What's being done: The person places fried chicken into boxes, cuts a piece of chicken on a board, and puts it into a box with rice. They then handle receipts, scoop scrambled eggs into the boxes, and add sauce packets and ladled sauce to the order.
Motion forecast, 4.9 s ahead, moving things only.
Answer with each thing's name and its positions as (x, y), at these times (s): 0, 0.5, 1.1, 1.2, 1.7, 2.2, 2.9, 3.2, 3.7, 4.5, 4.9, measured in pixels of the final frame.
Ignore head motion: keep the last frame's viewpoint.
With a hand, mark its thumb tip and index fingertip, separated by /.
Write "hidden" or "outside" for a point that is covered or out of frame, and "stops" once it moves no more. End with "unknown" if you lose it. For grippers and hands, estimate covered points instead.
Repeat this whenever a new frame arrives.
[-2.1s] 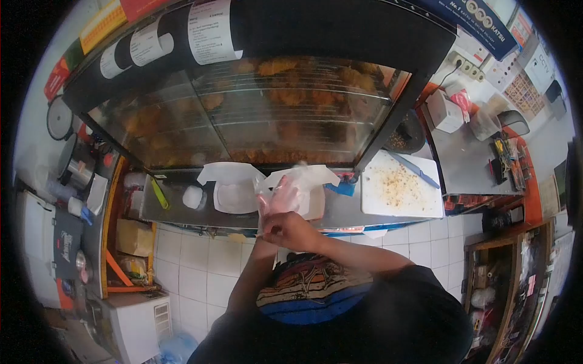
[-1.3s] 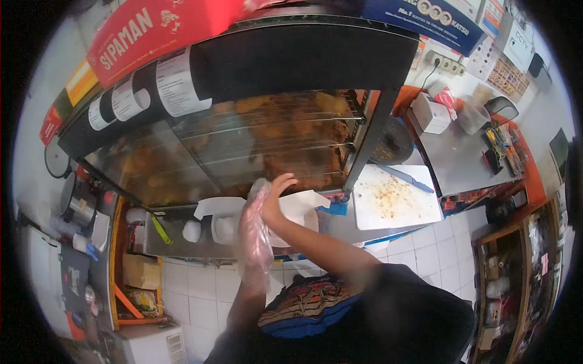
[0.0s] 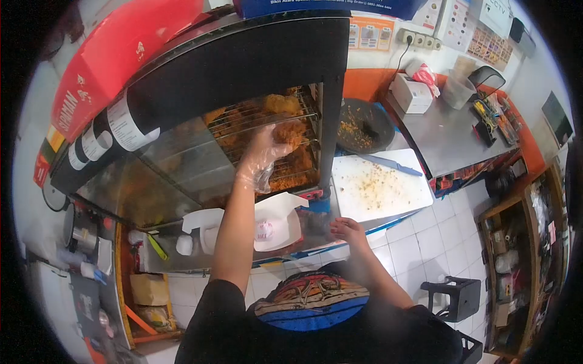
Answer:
piece of fried chicken: (290, 134) (265, 186) (269, 201) (269, 206) (280, 221) (286, 224) stops
breaded chicken cutlet: hidden hidden hidden hidden hidden hidden hidden hidden hidden (230, 142) (358, 211)
left hand: (294, 146)/(292, 121) (241, 185)/(266, 171) (266, 213)/(258, 193) (276, 217)/(260, 196) (284, 230)/(273, 213) (256, 229)/(257, 222) (267, 185)/(272, 172) (248, 117)/(246, 108) (216, 116)/(204, 111) (234, 144)/(232, 126) (364, 201)/(362, 202)
right hand: (340, 224)/(337, 220) (334, 228)/(330, 225) (328, 234)/(324, 230) (329, 235)/(325, 231) (331, 238)/(328, 234) (331, 237)/(328, 235) (329, 234)/(325, 231) (335, 234)/(331, 231) (352, 236)/(350, 233) (383, 205)/(379, 201) (411, 175)/(411, 166)

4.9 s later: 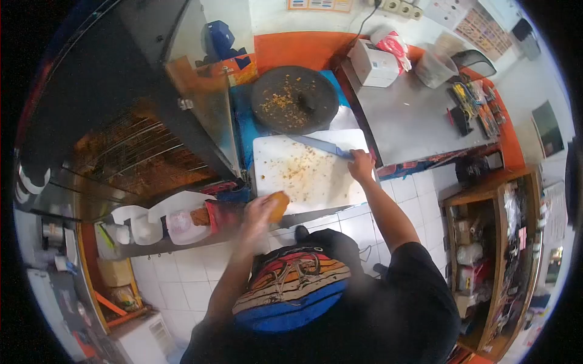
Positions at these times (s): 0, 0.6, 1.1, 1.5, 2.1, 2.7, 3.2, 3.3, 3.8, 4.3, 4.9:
breaded chicken cutlet: (276, 206) (315, 172) (315, 172) (315, 172) (315, 172) (315, 172) (315, 172) (315, 172) (315, 172) (310, 176) (303, 180)
blue kitchen knife: (326, 147) (327, 161) (322, 174) (322, 173) (318, 178) (321, 176) (324, 172) (328, 167) (330, 171) (338, 176) (349, 181)
left hand: (274, 201)/(276, 198) (295, 189)/(296, 171) (299, 165)/(302, 154) (298, 163)/(304, 150) (293, 172)/(300, 155) (295, 167)/(303, 149) (299, 159)/(305, 146) (302, 156)/(310, 142) (307, 158)/(311, 145) (296, 185)/(291, 172) (320, 169)/(307, 169)
right hand: (352, 163)/(353, 152) (343, 180)/(345, 182) (334, 186)/(340, 190) (334, 187)/(341, 193) (330, 194)/(337, 199) (334, 192)/(340, 199) (335, 184)/(340, 188) (340, 181)/(346, 187) (340, 185)/(347, 194) (352, 189)/(359, 204) (363, 200)/(366, 213)

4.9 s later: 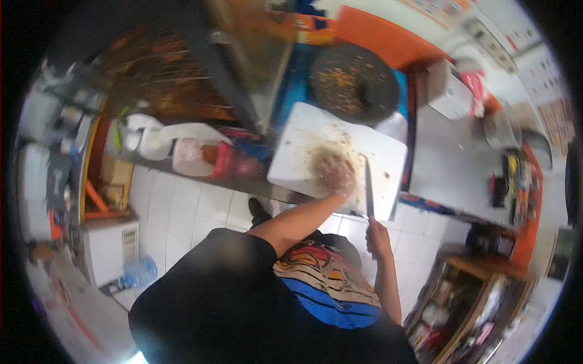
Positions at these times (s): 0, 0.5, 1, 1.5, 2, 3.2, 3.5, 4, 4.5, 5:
red takeaway box with white interior: (198, 155) (198, 155) (198, 155) (198, 155) (198, 155) (192, 154) (204, 154) (221, 182) (364, 250) (452, 236)
blue takeaway box with white interior: (155, 141) (155, 141) (155, 141) (155, 141) (155, 141) (155, 141) (165, 141) (189, 161) (309, 198) (433, 190)
piece of fried chicken: (210, 154) (210, 154) (210, 154) (210, 154) (210, 154) (210, 154) (210, 154) (229, 184) (383, 263) (458, 248)
breaded chicken cutlet: (326, 166) (273, 162) (151, 139) (162, 149) (162, 149) (162, 149) (162, 149) (196, 166) (326, 212) (437, 202)
blue kitchen knife: (369, 191) (351, 154) (352, 159) stops
short curled order receipt: hidden hidden hidden hidden hidden (166, 139) (166, 139) (191, 154) (318, 192) (438, 188)
curled order receipt: hidden hidden hidden hidden (71, 98) (199, 156) (199, 156) (215, 187) (372, 262) (457, 243)
left hand: (347, 163)/(335, 157) (282, 166)/(276, 154) (156, 135)/(155, 133) (57, 120)/(58, 113) unknown
right hand: (372, 217)/(368, 231) (360, 187)/(365, 179) (306, 196)/(311, 192) (63, 158)/(49, 146) (81, 126)/(77, 120) (206, 163)/(215, 157) (220, 162)/(227, 163) (242, 189)/(240, 181) (380, 272)/(383, 254) (451, 253)/(451, 247)

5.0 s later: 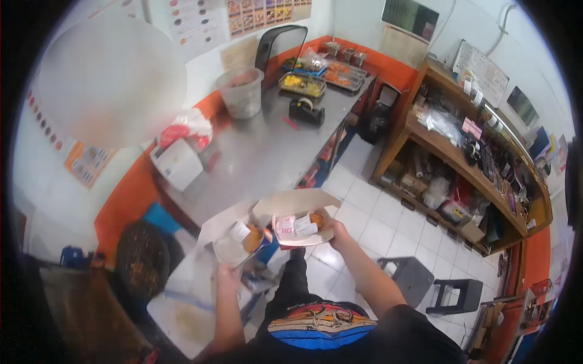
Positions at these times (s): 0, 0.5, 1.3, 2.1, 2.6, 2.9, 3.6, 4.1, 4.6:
red takeaway box with white interior: (301, 225) (277, 145) (303, 128) stops
blue takeaway box with white interior: (239, 239) (235, 172) stops
piece of fried chicken: (317, 220) (286, 137) hidden hidden hidden hidden hidden hidden hidden
breaded chicken cutlet: (252, 238) (248, 174) hidden hidden hidden hidden hidden hidden hidden
short curled order receipt: (240, 231) (236, 169) hidden hidden hidden hidden hidden hidden hidden
curled order receipt: (305, 226) (281, 142) hidden hidden hidden hidden hidden hidden hidden
printed customer receipt: hidden hidden hidden (476, 145) (476, 145) (476, 145) (476, 145) (485, 141) (490, 140)
left hand: (230, 265)/(232, 258) (236, 194)/(229, 193) (323, 113)/(312, 110) (385, 72)/(385, 68) (462, 87)/(463, 83) (449, 70)/(446, 67) (444, 71)/(442, 70) (440, 66)/(437, 67) (490, 135)/(490, 135)
right hand: (324, 226)/(320, 221) (292, 146)/(293, 142) (353, 118)/(349, 117) (467, 164)/(466, 165) (489, 173)/(489, 173) (490, 175)/(489, 175) (483, 150)/(483, 150) (485, 146)/(484, 147) (490, 145)/(489, 145)

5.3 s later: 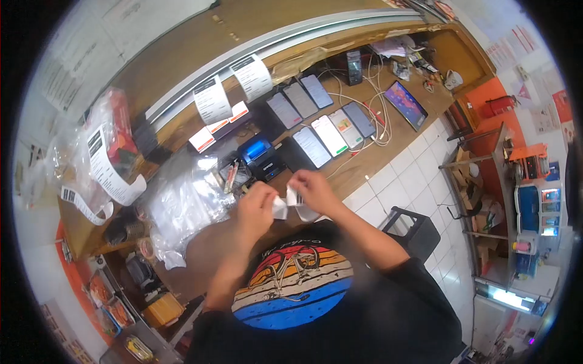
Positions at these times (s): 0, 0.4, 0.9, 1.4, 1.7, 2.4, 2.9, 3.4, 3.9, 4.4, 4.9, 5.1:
printed customer receipt: (279, 208) (279, 179) (296, 85) (289, 71) (291, 66) (292, 57) (293, 71) (293, 71) hidden hidden hidden hidden
printed kitchen order receipt: (299, 202) (311, 200) (335, 178) (357, 183) (351, 182) (349, 188) (222, 290) outside outside outside outside outside
left hand: (269, 192)/(268, 192) (279, 189)/(276, 180) (266, 57)/(264, 48) (285, 63)/(286, 50) (294, 60)/(283, 53) (319, 78)/(300, 55) (228, 293)/(217, 282) outside outside outside outside outside
right hand: (294, 181)/(295, 181) (297, 180)/(299, 178) (339, 147)/(335, 141) (361, 159)/(359, 153) (355, 159)/(352, 154) (351, 167)/(346, 161) (230, 290)/(215, 275) outside outside outside outside outside

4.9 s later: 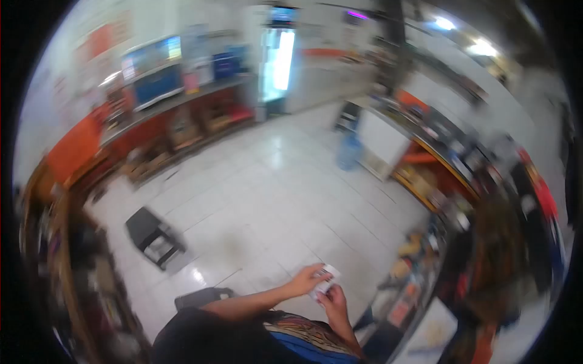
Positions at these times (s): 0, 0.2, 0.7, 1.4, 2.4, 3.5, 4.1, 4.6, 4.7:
sliding glass warmer door: hidden hidden hidden hidden hidden (506, 206) (506, 206) (501, 222) (501, 226)
printed kitchen order receipt: (325, 280) (332, 257) (331, 198) (289, 158) (403, 225) (521, 213) (525, 213) (527, 226) (527, 226)
left hand: (330, 278)/(330, 276) (336, 249)/(337, 248) (322, 194)/(319, 196) (261, 108)/(266, 83) (410, 223)/(413, 230) (524, 194)/(528, 193) (525, 192)/(527, 190) (491, 246)/(498, 236) (491, 248)/(498, 237)
right hand: (321, 296)/(324, 288) (331, 271)/(329, 266) (334, 209)/(329, 207) (289, 166)/(284, 167) (393, 203)/(393, 211) (452, 232)/(450, 233) (464, 239)/(463, 241) (461, 237)/(459, 240) (459, 238)/(457, 241)

